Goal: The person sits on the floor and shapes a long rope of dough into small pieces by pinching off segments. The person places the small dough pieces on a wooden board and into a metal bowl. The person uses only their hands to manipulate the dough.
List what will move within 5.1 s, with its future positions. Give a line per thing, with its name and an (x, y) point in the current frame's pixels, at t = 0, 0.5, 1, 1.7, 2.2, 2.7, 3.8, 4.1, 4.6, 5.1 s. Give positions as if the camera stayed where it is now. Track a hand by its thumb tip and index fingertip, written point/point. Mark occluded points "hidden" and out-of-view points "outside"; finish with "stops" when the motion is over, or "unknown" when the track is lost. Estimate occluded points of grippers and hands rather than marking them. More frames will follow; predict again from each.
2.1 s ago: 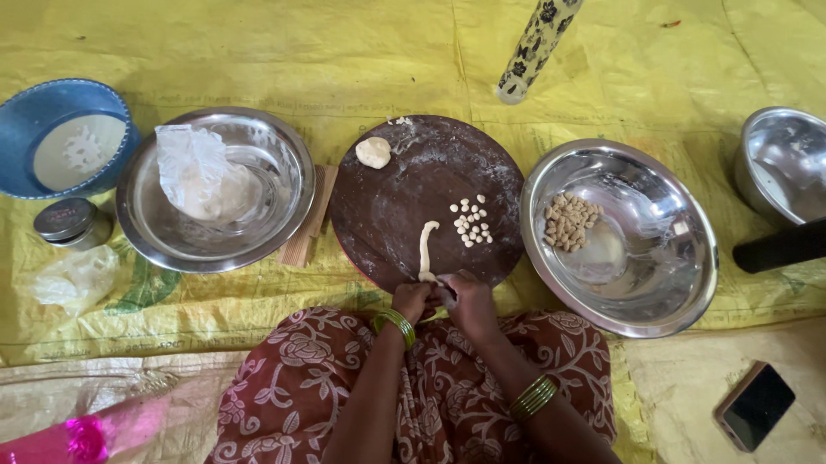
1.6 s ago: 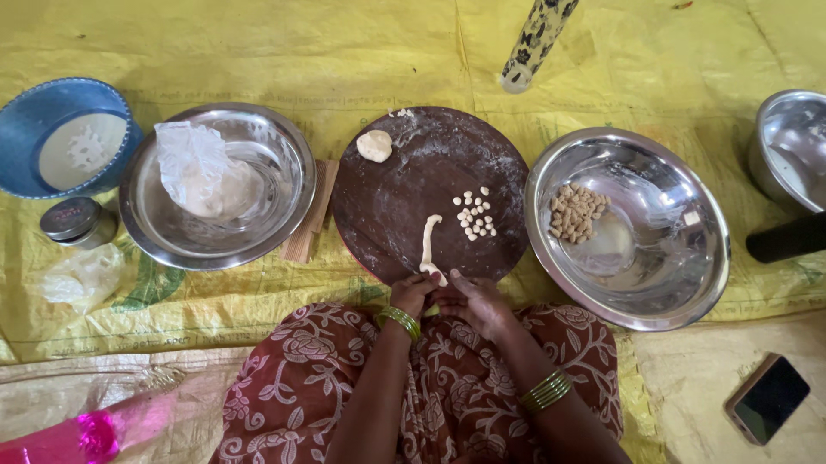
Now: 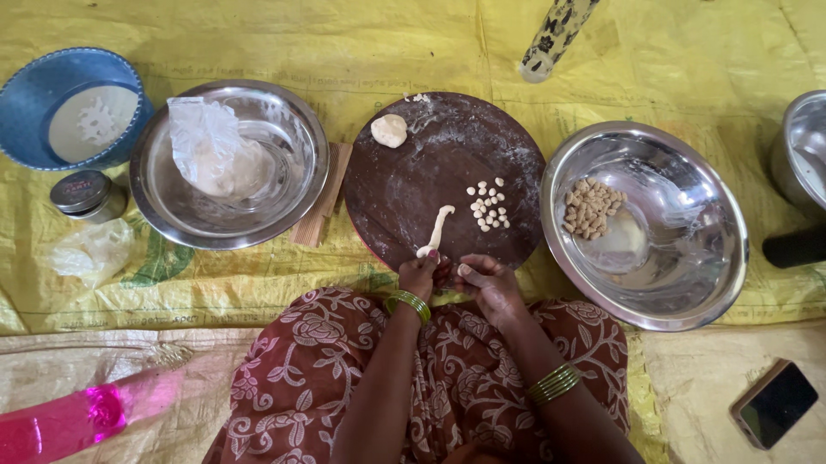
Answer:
small dough ball: (462, 269) (464, 267) (474, 261) hidden hidden (457, 263) (476, 257) (483, 222) (493, 172) (463, 180)
left hand: (435, 250)/(444, 262) (438, 252)/(446, 264) (439, 253)/(447, 263) (445, 257)/(448, 267) (451, 258)/(451, 273) (445, 255)/(443, 269) (443, 254)/(449, 270) (446, 260)/(451, 277) (444, 266)/(448, 270) (452, 258)/(456, 259)
right hand: (463, 267)/(461, 261) (463, 265)/(461, 258) (474, 254)/(469, 249) (447, 274)/(453, 263) (455, 273)/(459, 266) (462, 267)/(457, 261) (474, 255)/(475, 250) (487, 227)/(488, 224) (496, 172)/(498, 171) (463, 253)/(465, 245)

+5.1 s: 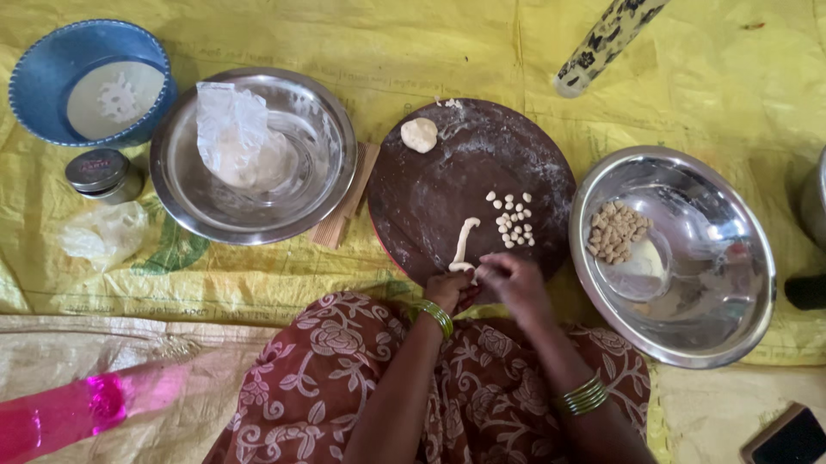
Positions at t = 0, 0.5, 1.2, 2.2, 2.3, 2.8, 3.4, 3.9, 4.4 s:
long dough rope: (461, 249) (469, 246) (435, 259) (438, 267) (433, 265) (430, 261) (433, 260) (434, 245) (425, 251)
small dough ball: hidden hidden hidden (481, 290) (486, 294) (482, 276) (506, 273) (526, 277) (505, 279)
left hand: (471, 271)/(475, 272) (464, 260)/(474, 269) (473, 276)/(473, 281) (472, 271)/(473, 280) (458, 262)/(466, 274) (450, 258)/(457, 269) (465, 257)/(464, 266) (436, 260)/(439, 264) (449, 267)/(454, 276)
right hand: (487, 269)/(489, 261) (479, 290)/(477, 277) (484, 280)/(482, 276) (480, 286)/(480, 299) (486, 289)/(484, 302) (489, 285)/(483, 274) (506, 271)/(500, 264) (530, 272)/(516, 270) (506, 272)/(497, 277)

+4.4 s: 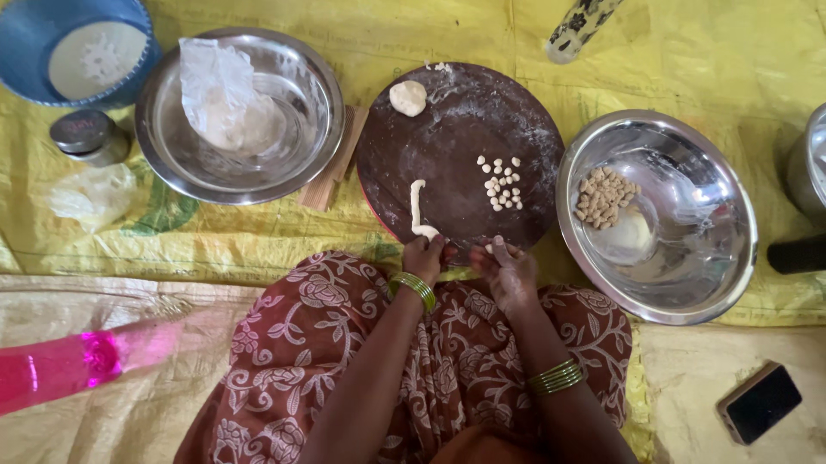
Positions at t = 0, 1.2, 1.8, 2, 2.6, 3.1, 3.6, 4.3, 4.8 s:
long dough rope: (416, 219) (416, 222) (432, 233) (425, 231) (436, 222) (438, 216) (438, 219) (446, 221) (446, 221)
small dough ball: (494, 245) (492, 148) stops
left hand: (439, 235)/(444, 244) (435, 224)/(445, 240) (454, 249)/(457, 255) (451, 248)/(453, 255) (456, 240)/(458, 252) (455, 231)/(460, 234) (458, 243)/(463, 235) (466, 242)/(469, 236) (470, 246)/(474, 239)
right hand: (496, 238)/(486, 243) (519, 152)/(521, 147) (464, 254)/(466, 234) (463, 255)/(461, 241) (472, 249)/(467, 255) (474, 240)/(471, 237) (478, 243)/(468, 234) (472, 244)/(465, 242) (473, 248)/(465, 249)

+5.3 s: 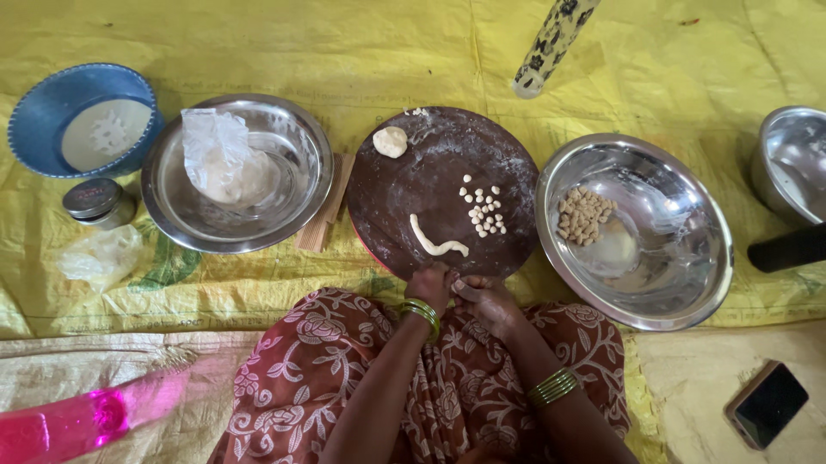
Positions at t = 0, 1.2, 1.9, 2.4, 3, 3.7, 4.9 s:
small dough ball: (458, 285) (485, 263) (480, 264) (472, 268) (442, 224) (417, 206) (417, 206)
right hand: (457, 283)/(455, 288) (485, 256)/(475, 272) (482, 260)/(476, 255) (468, 270)/(468, 258) (463, 273)/(463, 266) (482, 255)/(483, 249) (464, 286)/(463, 287)

